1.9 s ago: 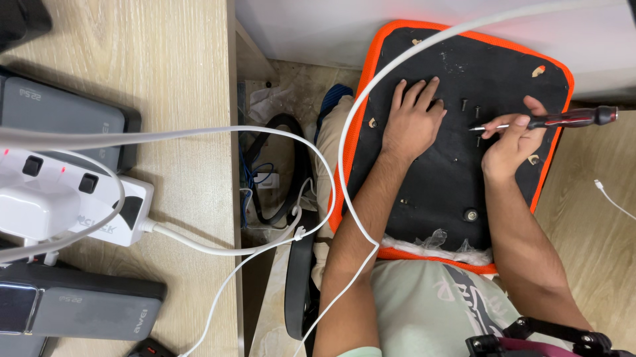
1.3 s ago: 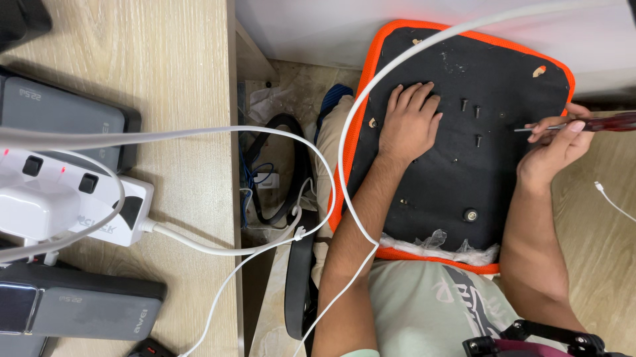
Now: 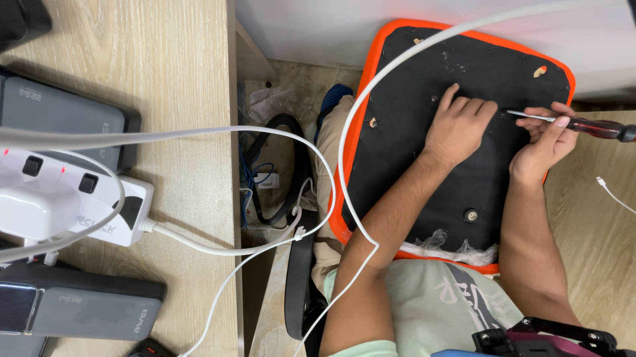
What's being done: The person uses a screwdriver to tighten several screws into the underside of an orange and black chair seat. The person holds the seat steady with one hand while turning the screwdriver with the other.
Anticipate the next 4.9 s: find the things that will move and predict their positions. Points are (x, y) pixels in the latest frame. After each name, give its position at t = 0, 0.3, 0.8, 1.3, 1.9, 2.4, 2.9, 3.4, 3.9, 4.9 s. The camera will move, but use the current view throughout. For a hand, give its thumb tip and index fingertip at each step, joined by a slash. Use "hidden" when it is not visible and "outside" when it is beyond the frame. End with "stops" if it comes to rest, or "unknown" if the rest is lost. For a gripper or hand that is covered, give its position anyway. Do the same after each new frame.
left hand: (480, 116)/(488, 107) (506, 130)/(520, 119) (506, 129)/(511, 119) (505, 130)/(511, 118) stops

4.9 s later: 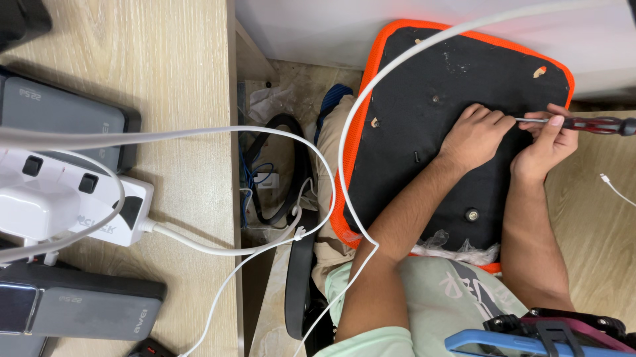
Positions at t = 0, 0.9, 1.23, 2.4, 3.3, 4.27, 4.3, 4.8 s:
red and black screwdriver: (580, 124) (581, 127) (588, 130) (589, 135) stops
left hand: (499, 130)/(507, 121) (499, 129)/(508, 121) (507, 130)/(506, 121) (510, 114)/(514, 110) (503, 120)/(516, 112) stops
right hand: (560, 116)/(550, 107) (560, 120)/(550, 108) (586, 129)/(570, 120) (582, 128)/(586, 118) (587, 133)/(593, 123) (568, 127)/(586, 117) stops

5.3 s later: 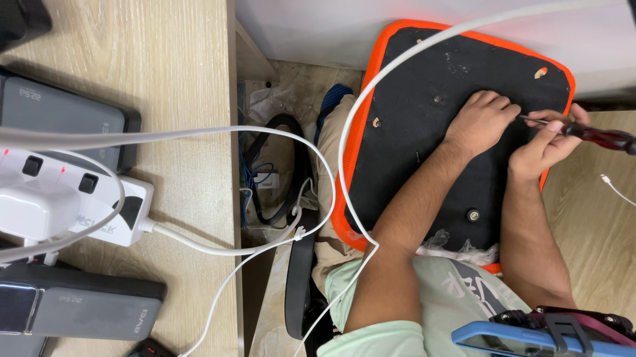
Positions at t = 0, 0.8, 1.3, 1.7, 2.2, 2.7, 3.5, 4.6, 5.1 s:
red and black screwdriver: (584, 132) (564, 111) (580, 108) (582, 109) (576, 115) (578, 113) (578, 112) (585, 105) (585, 104)
right hand: (556, 122)/(572, 110) (526, 105)/(530, 110) (534, 108)/(535, 100) (537, 109)/(531, 103) (529, 107)/(530, 113) (533, 109)/(530, 109) (531, 108)/(527, 108) (542, 106)/(540, 110) (539, 107)/(537, 107)

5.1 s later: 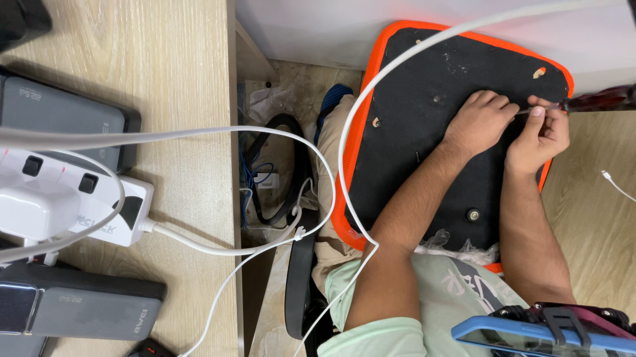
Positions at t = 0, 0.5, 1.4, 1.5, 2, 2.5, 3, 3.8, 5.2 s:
red and black screwdriver: (586, 103) (585, 111) (582, 118) (583, 116) stops

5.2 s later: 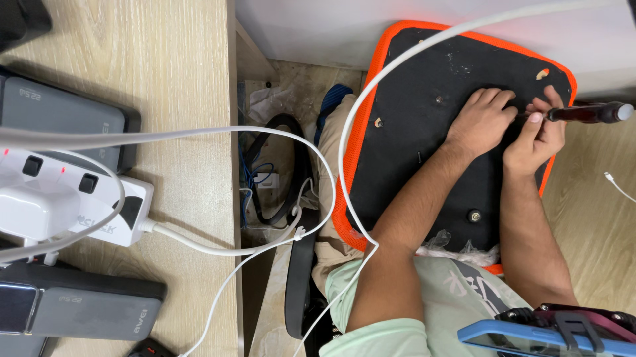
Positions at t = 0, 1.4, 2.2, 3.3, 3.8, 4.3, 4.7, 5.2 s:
red and black screwdriver: (578, 114) (581, 103) (576, 109) (574, 95) (579, 98) (580, 98) (579, 103) (573, 104)
right hand: (537, 114)/(535, 102) (536, 104)/(528, 105) (525, 106)/(528, 108) (524, 107)/(524, 105) (528, 104)/(524, 105) (528, 105)/(525, 108) (529, 106)/(526, 108) (527, 110)/(525, 108)

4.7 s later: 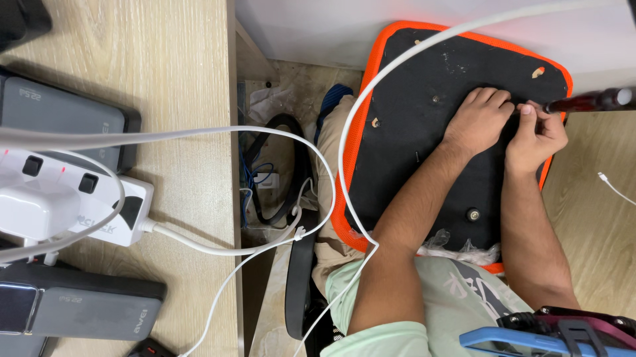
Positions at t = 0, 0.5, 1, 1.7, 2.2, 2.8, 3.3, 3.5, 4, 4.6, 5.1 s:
red and black screwdriver: (578, 103) (573, 104) (581, 107) (572, 105) (569, 96) (576, 108) (579, 125) (575, 127) (558, 170) (522, 137) (511, 133)
orange and black chair seat: (453, 147) (453, 147) (453, 147) (453, 147) (453, 147) (453, 147) (455, 149) (450, 153) (445, 157) (439, 157) (445, 156)
left hand: (498, 117)/(506, 108) (501, 116)/(507, 108) (505, 117)/(511, 108) (505, 117)/(507, 110) (503, 116)/(510, 110) (506, 123)/(509, 111) (497, 147)/(498, 122) (491, 153)/(490, 131) (474, 156)/(479, 145) (465, 155)/(467, 147) (470, 152)/(468, 150)
right hand: (528, 107)/(526, 108) (527, 110)/(524, 108) (527, 106)/(524, 114) (523, 107)/(522, 113) (546, 105)/(552, 89) (547, 111)/(555, 99) (560, 128)/(562, 113) (552, 130)/(554, 116) (533, 172)/(543, 152) (514, 143)/(507, 138) (498, 145)/(497, 139)

